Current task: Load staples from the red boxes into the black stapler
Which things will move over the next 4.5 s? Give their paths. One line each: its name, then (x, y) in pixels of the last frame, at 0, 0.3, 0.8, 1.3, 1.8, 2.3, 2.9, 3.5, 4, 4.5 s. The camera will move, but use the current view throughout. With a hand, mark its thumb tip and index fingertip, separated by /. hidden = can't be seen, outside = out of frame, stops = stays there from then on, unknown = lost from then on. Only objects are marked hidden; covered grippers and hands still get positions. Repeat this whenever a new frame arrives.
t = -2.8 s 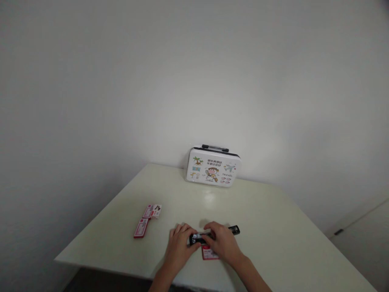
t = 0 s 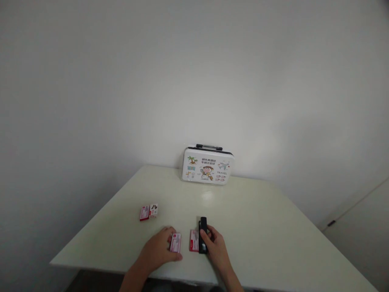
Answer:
red staple box: (176, 243) (195, 240) (194, 240) (194, 240) hidden hidden hidden hidden hidden hidden
red staple box: (144, 213) (144, 213) (145, 213) (186, 236) (196, 238) (193, 246) (199, 243) (199, 240) (199, 240) (198, 244)
small white patterned box: (154, 209) (154, 209) (154, 209) (154, 209) (154, 209) (154, 209) (154, 209) (155, 209) (199, 225) (196, 224)
left hand: (179, 259)/(178, 237) (203, 259)/(198, 236) (145, 217)/(143, 207) (182, 249)/(187, 227) (196, 252)/(198, 228) (199, 247)/(194, 229) (197, 236)/(198, 237) (157, 208)/(152, 207) (195, 221)/(197, 222) (198, 232)/(195, 239)
right hand: (203, 231)/(202, 228) (203, 231)/(202, 228) (203, 231)/(202, 228) (203, 231)/(201, 228) (203, 232)/(201, 234) (203, 232)/(201, 230) (205, 233)/(202, 232) (205, 233)/(203, 231) (206, 234)/(204, 230) (198, 262)/(199, 235)

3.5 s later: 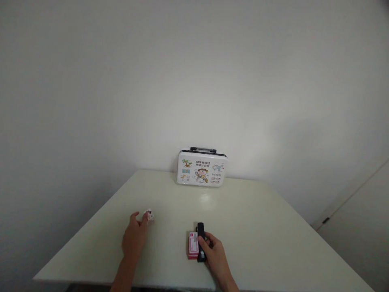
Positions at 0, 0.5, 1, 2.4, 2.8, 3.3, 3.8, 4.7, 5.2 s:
black stapler: (201, 242) (202, 242) (200, 243) (246, 228) stops
red staple box: (193, 243) (193, 243) (193, 249) (244, 233) stops
small white patterned box: (150, 215) (194, 229) (192, 229) (235, 218) stops
left hand: (150, 213)/(146, 213) (190, 225)/(192, 227) (194, 237)/(191, 244) (245, 228)/(238, 228) (201, 227)/(203, 237) (182, 245)/(183, 229) stops
right hand: (201, 238)/(199, 235) (201, 238)/(199, 235) (193, 268)/(194, 239) (245, 246)/(240, 231) (254, 240)/(253, 239) (194, 248)/(197, 230) (194, 250)/(196, 231) (200, 242)/(200, 231) (248, 224)/(247, 214)

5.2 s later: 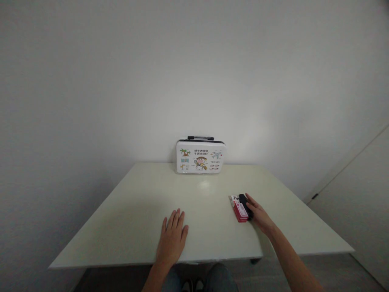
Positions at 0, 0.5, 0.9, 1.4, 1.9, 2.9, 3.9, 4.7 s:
black stapler: (246, 206) (206, 212) (207, 212) (207, 212) (207, 211) (212, 210) (201, 216) (220, 215)
red staple box: hidden hidden hidden (176, 210) (176, 210) (190, 198) (188, 221) (182, 225)
red staple box: (241, 210) (198, 214) (198, 212) (174, 215) (148, 218) (145, 221) stops
small white patterned box: (235, 200) (199, 201) (198, 199) (208, 199) stops
left hand: (187, 228)/(186, 214) (190, 220)/(183, 208) (199, 217)/(196, 205) unknown
right hand: (246, 202)/(245, 194) (209, 211)/(213, 202) (211, 211)/(217, 202) (211, 211)/(217, 202) (211, 211)/(217, 202) (211, 211)/(217, 204) (196, 222)/(195, 214) (234, 220)/(232, 220)

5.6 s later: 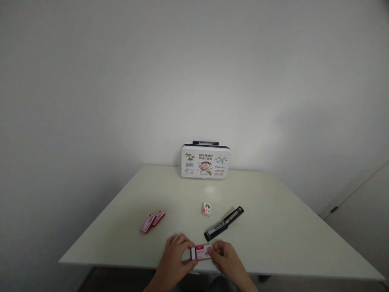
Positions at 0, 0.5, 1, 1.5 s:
red staple box: (202, 252) (211, 247) (208, 242) (197, 244)
left hand: (195, 262)/(196, 251) (210, 260)/(208, 233) (208, 250)/(206, 231) (201, 252)/(200, 243)
right hand: (210, 245)/(214, 255) (221, 227)/(220, 229) (211, 224)/(212, 229) (206, 248)/(202, 248)

